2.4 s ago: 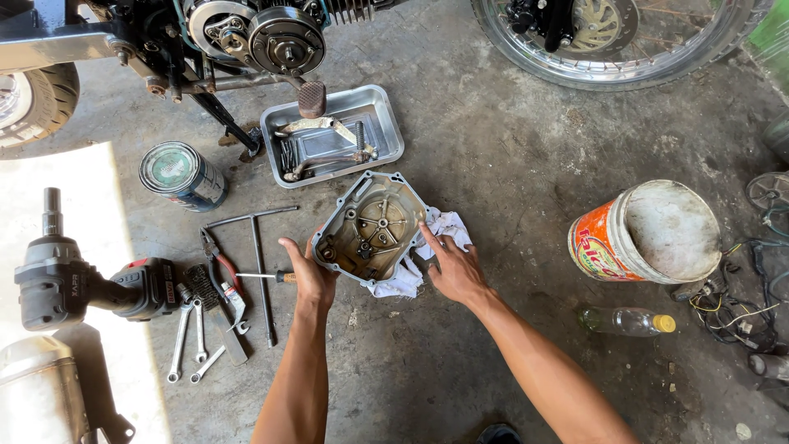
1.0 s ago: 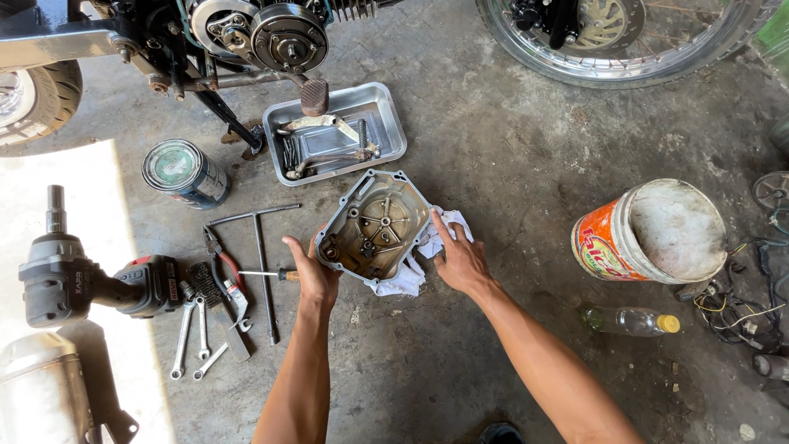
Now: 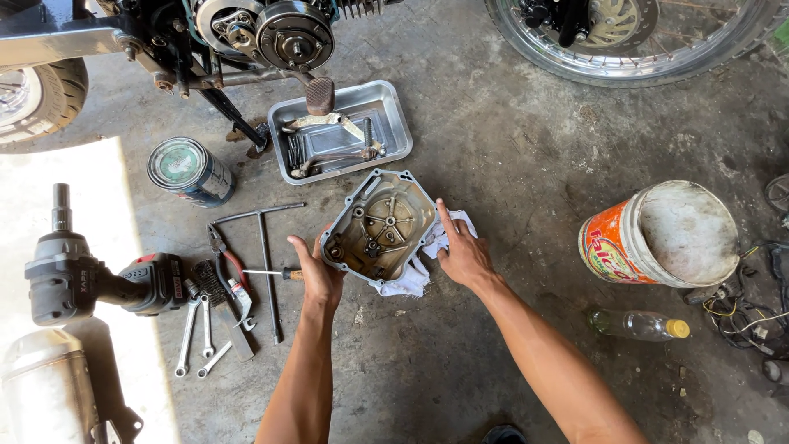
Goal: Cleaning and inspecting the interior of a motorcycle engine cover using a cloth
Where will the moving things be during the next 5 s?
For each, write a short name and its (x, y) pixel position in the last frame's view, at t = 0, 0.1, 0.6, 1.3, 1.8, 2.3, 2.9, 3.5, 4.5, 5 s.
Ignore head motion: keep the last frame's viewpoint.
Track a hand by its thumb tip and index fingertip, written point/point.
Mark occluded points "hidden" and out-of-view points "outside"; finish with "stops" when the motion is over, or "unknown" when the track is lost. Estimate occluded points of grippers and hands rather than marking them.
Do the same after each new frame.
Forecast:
left hand: (286, 236)/(333, 222) (286, 236)/(332, 222) (286, 237)/(331, 224) (285, 236)/(331, 221) (285, 238)/(331, 222) (287, 236)/(329, 221) (289, 234)/(330, 222) (288, 235)/(329, 222) (290, 236)/(332, 223) (307, 270)/(343, 249)
right hand: (442, 253)/(439, 202) (443, 257)/(437, 206) (443, 259)/(434, 209) (440, 267)/(430, 213) (434, 277)/(423, 227) (434, 282)/(420, 232) (428, 288)/(412, 242) (423, 304)/(406, 261) (410, 319)/(391, 278) (411, 320)/(420, 273)

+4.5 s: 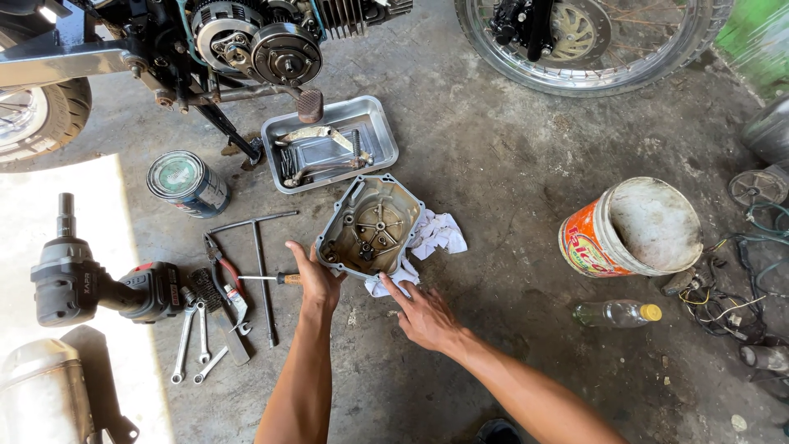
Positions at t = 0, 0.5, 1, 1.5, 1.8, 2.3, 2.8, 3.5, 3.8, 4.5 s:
silver metal motorcycle engine cover: (371, 229) (379, 236) (386, 244) (391, 247) (393, 247) (394, 246) (396, 247) (405, 249) (407, 249) (401, 247)
left hand: (284, 237)/(324, 226) (301, 269)/(334, 251) (315, 283)/(347, 265) (319, 286)/(354, 270) (323, 291)/(360, 273) (328, 292)/(365, 276) (334, 293)/(370, 277) (346, 294)/(386, 282) (350, 292)/(389, 283) (341, 280)/(377, 273)
right hand: (401, 316)/(381, 277) (402, 316)/(408, 271) (409, 324)/(410, 279) (406, 331)/(405, 286) (402, 329)/(400, 287) (399, 333)/(395, 289) (399, 340)/(389, 297) (402, 334)/(397, 289) (394, 330)/(403, 287) (406, 303)/(410, 268)

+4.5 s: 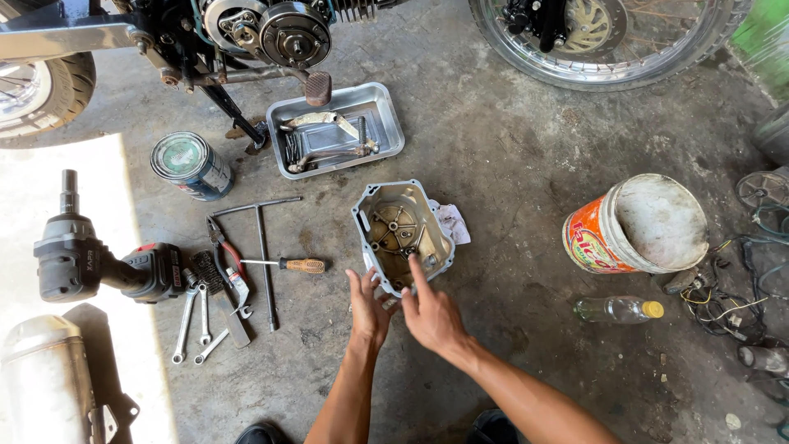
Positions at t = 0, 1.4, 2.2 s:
silver metal motorcycle engine cover: (403, 237) (381, 223) (383, 221)
left hand: (342, 268)/(378, 262) (327, 256)/(333, 253) (338, 249)/(344, 242)
right hand: (407, 294)/(412, 258) (453, 191)/(450, 183) (457, 187)/(445, 179)

